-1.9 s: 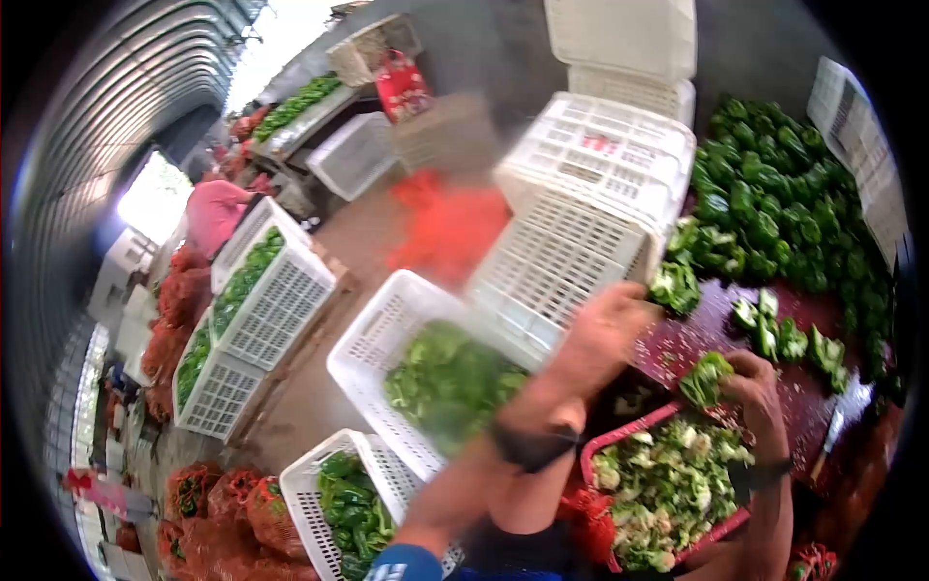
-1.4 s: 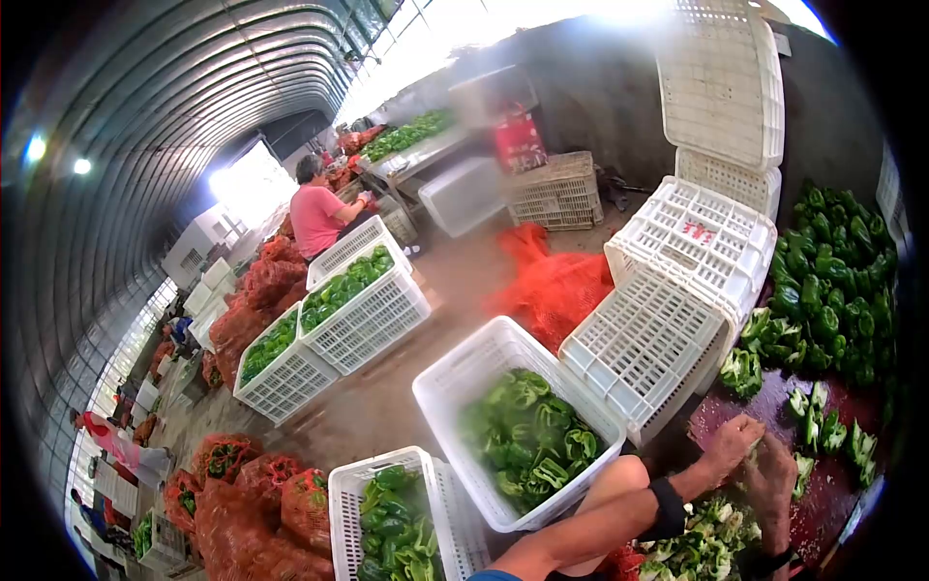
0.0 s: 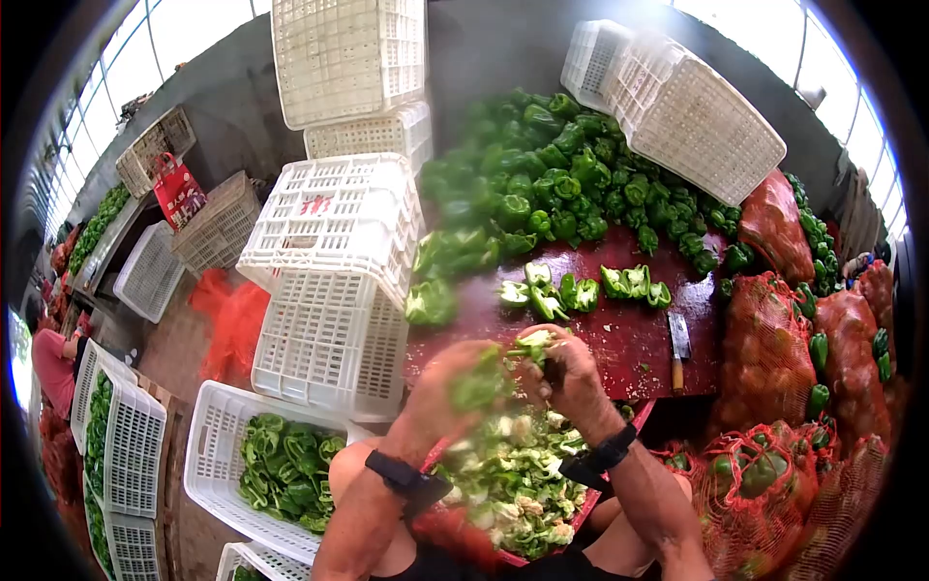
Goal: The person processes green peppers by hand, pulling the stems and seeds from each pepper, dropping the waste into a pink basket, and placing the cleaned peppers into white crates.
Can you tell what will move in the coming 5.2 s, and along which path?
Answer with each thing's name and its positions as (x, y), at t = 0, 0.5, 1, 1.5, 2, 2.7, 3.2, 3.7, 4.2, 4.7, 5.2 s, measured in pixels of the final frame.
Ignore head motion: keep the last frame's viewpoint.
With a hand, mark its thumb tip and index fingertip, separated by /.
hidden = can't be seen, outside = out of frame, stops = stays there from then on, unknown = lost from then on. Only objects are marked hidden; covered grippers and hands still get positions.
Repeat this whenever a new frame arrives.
split green pepper: (480, 382) (501, 361) (489, 379) (473, 360) (482, 311) hidden hidden hidden hidden hidden hidden
green pepper shell: hidden hidden hidden hidden hidden hidden hidden (327, 509) (265, 504) (409, 404) (504, 286)
left hand: (471, 350)/(493, 343) (488, 355)/(503, 350) (486, 365)/(487, 349) (463, 347)/(475, 341) (423, 332)/(429, 323) (437, 350)/(433, 333) (226, 455)/(226, 447) (311, 512)/(307, 513) (250, 513)/(246, 505) (383, 405)/(383, 386) (417, 331)/(421, 321)
right hand: (545, 351)/(520, 349) (487, 386)/(478, 369) (500, 427)/(503, 417) (491, 385)/(476, 352) (477, 330)/(483, 298) (476, 365)/(472, 371) (360, 438)/(355, 413) (428, 381)/(426, 381) (389, 420)/(387, 418) (421, 406)/(410, 362) (502, 310)/(513, 266)

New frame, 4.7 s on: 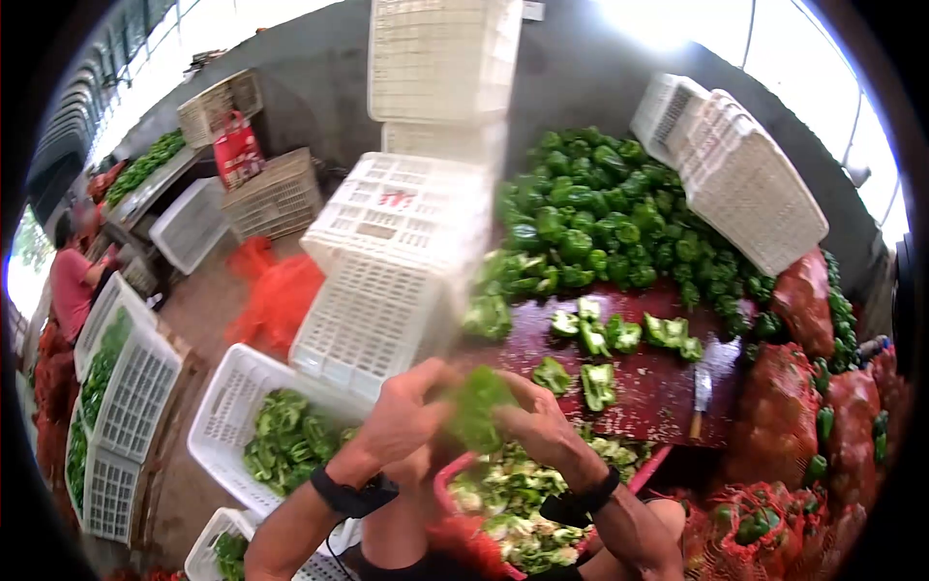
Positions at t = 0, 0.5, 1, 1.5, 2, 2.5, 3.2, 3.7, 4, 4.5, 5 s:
halved green pepper: (597, 385) (597, 385) (597, 385) (597, 385) (597, 385) hidden hidden (556, 360) (561, 372) (572, 397) (565, 386)
green pepper piece: (552, 375) (552, 375) (539, 372) (543, 369) (534, 381) (353, 420) hidden hidden hidden hidden hidden
green pepper shell: (479, 407) (578, 315) hidden hidden hidden hidden hidden hidden hidden hidden hidden
left hand: (454, 404)/(459, 386) (498, 341)/(499, 333) (479, 329)/(480, 327) (482, 331)/(481, 329) (481, 323)/(481, 321) (547, 374)/(539, 357) (502, 314)/(501, 309) (532, 340)/(527, 333) (579, 366)/(585, 373) (608, 371)/(612, 379) (628, 388)/(636, 384)
right hand: (493, 410)/(483, 369) (570, 336)/(590, 299) (550, 391)/(550, 356) (547, 391)/(551, 366) (536, 398)/(536, 384) (387, 436)/(376, 414) (575, 351)/(576, 349) (557, 364)/(555, 352) (569, 391)/(573, 379) (594, 393)/(600, 389) (612, 392)/(613, 382)

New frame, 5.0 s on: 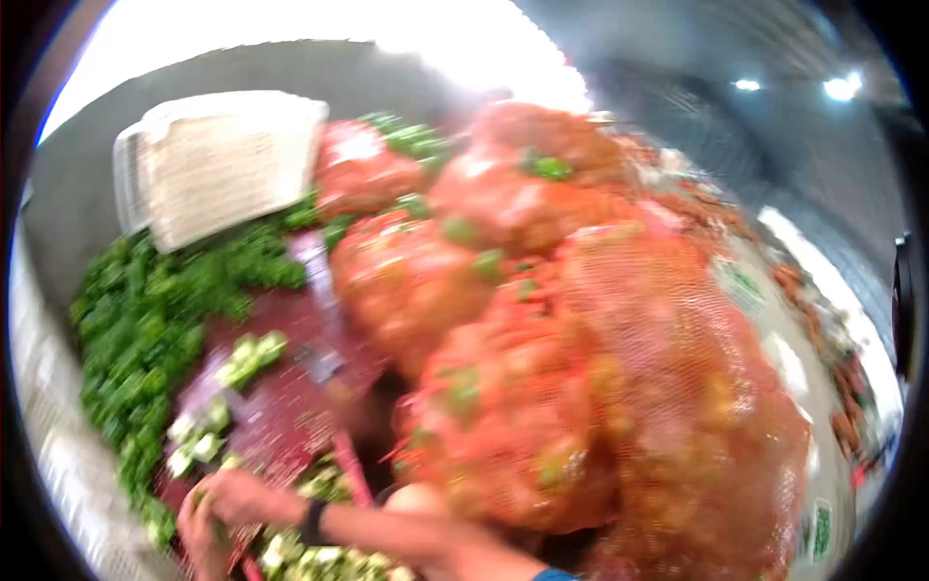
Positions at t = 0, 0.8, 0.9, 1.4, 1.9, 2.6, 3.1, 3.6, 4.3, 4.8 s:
halved green pepper: (200, 529) (177, 531) (184, 527) (176, 510) hidden hidden hidden hidden hidden hidden
split green pepper: (241, 469) (241, 469) (241, 469) (241, 469) (241, 469) (245, 468) (215, 489) (246, 507) (248, 533) (244, 541)
left hand: (207, 496)/(212, 481) (156, 516)/(156, 496) (159, 515)/(165, 500) (171, 522)/(172, 503) (152, 511)/(158, 505) (158, 505)/(173, 496) (141, 511)/(143, 509) (170, 508)/(180, 514) (213, 518)/(212, 509) (203, 521)/(211, 517)
right hand: (214, 503)/(208, 493) (217, 548)/(237, 545) (204, 538)/(217, 544) (182, 536)/(163, 506) (227, 526)/(212, 513) (187, 509)/(181, 520) (191, 478)/(198, 483) (241, 489)/(246, 477) (235, 523)/(240, 516) (217, 524)/(217, 512)

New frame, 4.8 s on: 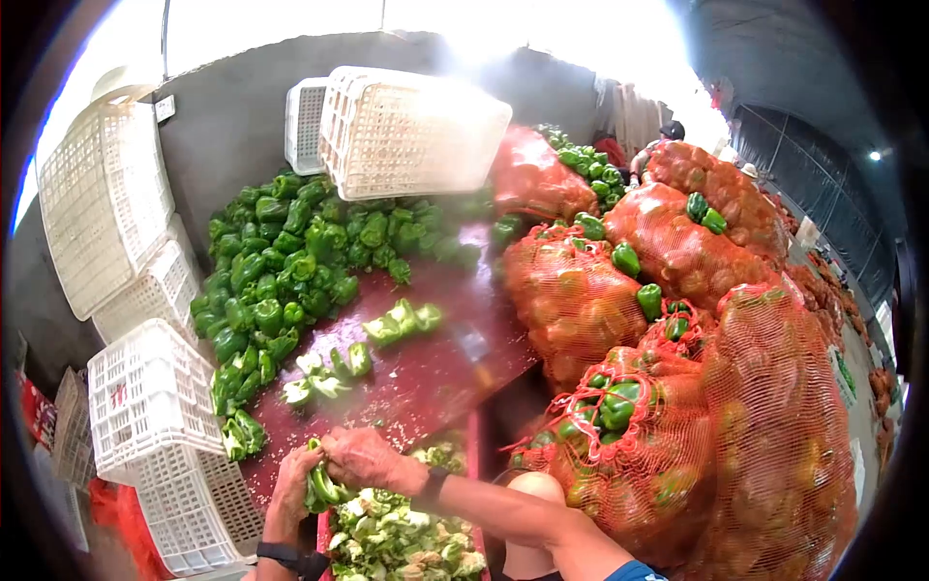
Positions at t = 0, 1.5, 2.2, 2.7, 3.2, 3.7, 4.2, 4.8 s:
split green pepper: (324, 482) (322, 431) (336, 443) (220, 519) hidden hidden hidden hidden
cut green pepper: (248, 434) (248, 434) (248, 434) (248, 434) (248, 434) (244, 429) (249, 430) (339, 445)
left hand: (314, 454)/(324, 452) (295, 429)/(284, 408) (292, 435)/(286, 431) (179, 525)/(175, 513) outside (177, 479)/(178, 469) (189, 460)/(191, 457) (268, 443)/(272, 440)
right hand: (329, 461)/(334, 449) (307, 438)/(297, 421) (300, 449)/(296, 432) (268, 457)/(260, 452) (385, 285)/(382, 290) (258, 419)/(260, 420) (280, 430)/(286, 430) (281, 448)/(285, 443)

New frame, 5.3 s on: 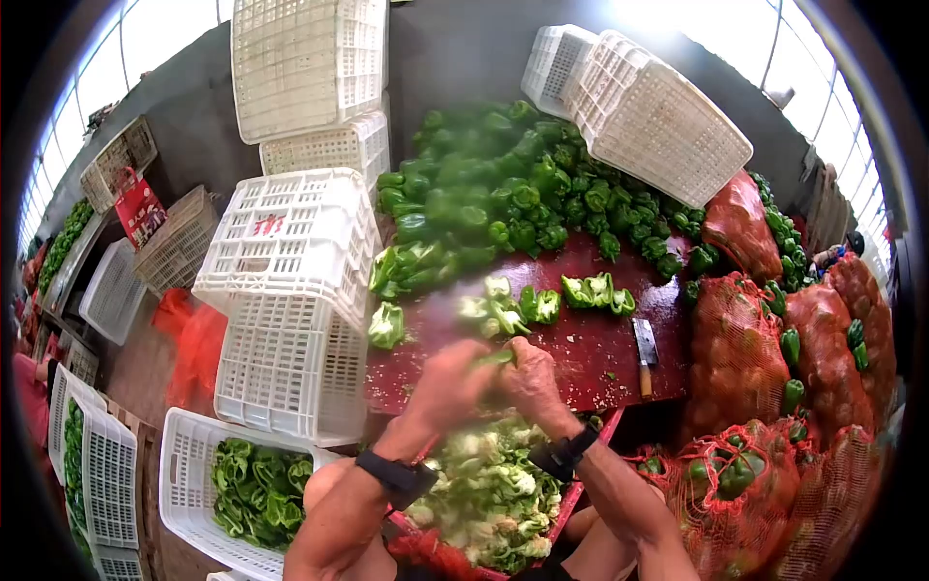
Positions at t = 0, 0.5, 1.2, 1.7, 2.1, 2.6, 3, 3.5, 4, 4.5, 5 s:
cut green pepper: (495, 363) (470, 373) (464, 372) (476, 324) (475, 314) hidden hidden hidden hidden hidden hidden
halved green pepper: (386, 325) (386, 325) (386, 325) (386, 325) (386, 325) (386, 325) (390, 322) (394, 318) (483, 327) (515, 339) (501, 345)
left hand: (494, 369)/(491, 355) (454, 338)/(454, 335) (444, 343)/(439, 337) (446, 335)/(455, 337) (462, 346)/(466, 342) (432, 336)/(430, 321) (384, 324)/(381, 308) (396, 327)/(390, 327) (482, 356)/(475, 336) (490, 337)/(494, 331) (502, 341)/(509, 343)
right hand: (501, 361)/(504, 352) (542, 341)/(527, 307) (501, 355)/(491, 359) (455, 378)/(459, 339) (444, 343)/(458, 308) (437, 364)/(436, 361) (405, 370)/(401, 369) (494, 367)/(490, 374) (489, 368)/(478, 380) (517, 354)/(504, 352) (489, 355)/(492, 356)

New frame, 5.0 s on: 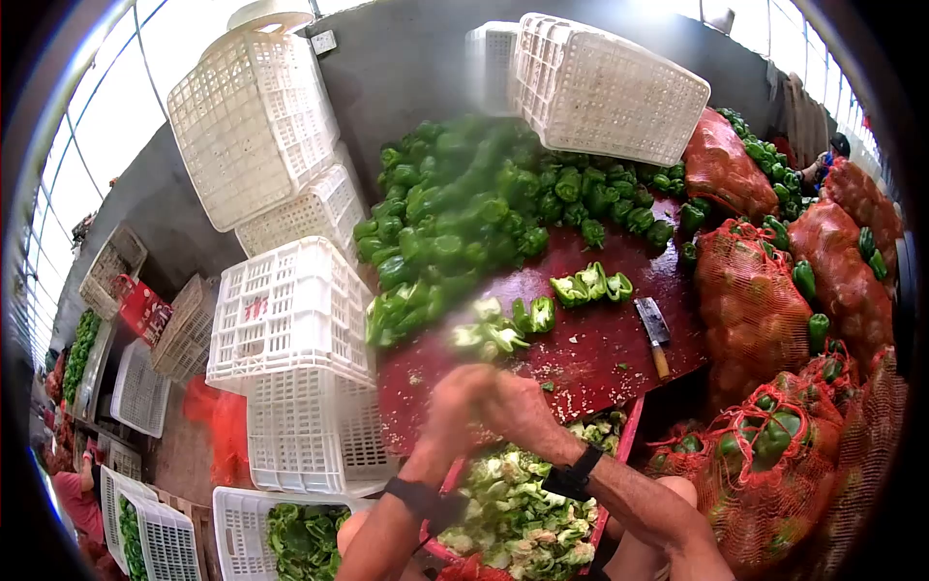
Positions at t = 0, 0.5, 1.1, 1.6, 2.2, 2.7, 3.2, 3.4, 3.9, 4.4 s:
halved green pepper: (482, 377) (466, 387) (487, 367) hidden hidden hidden hidden hidden hidden hidden
green pepper piece: (507, 338) (507, 338) hidden hidden hidden (495, 326) (511, 373) (486, 377) (499, 409) (493, 364)
left hand: (483, 373)/(494, 370) (449, 371)/(467, 355) (455, 358)/(457, 354) (452, 370)/(453, 363) (468, 399)/(467, 386) (402, 373)/(401, 366) (425, 371)/(424, 364) (442, 361)/(455, 367) (490, 368)/(498, 365) (509, 372)/(503, 362)
right hand: (476, 388)/(481, 386) (500, 379)/(478, 377) (487, 391)/(479, 376) (501, 389)/(506, 385) (485, 369)/(485, 365) (489, 331)/(489, 321) (509, 387)/(500, 371) (490, 399)/(480, 377) (496, 426)/(484, 396) (512, 419)/(503, 408)

